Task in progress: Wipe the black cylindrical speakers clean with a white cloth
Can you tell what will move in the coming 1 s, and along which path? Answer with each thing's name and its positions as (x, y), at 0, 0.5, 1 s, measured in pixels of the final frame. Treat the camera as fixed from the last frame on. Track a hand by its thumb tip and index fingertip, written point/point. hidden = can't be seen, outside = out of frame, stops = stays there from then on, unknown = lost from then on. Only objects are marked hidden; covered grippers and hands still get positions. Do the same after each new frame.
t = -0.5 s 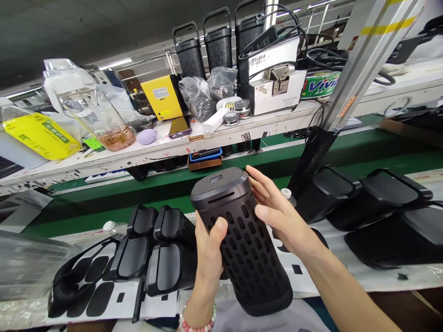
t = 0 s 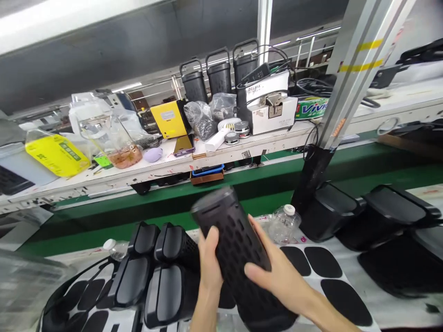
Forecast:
black cylindrical speaker: (241, 260) (256, 266) outside
right hand: (244, 267)/(243, 219) (270, 279)/(265, 227) outside

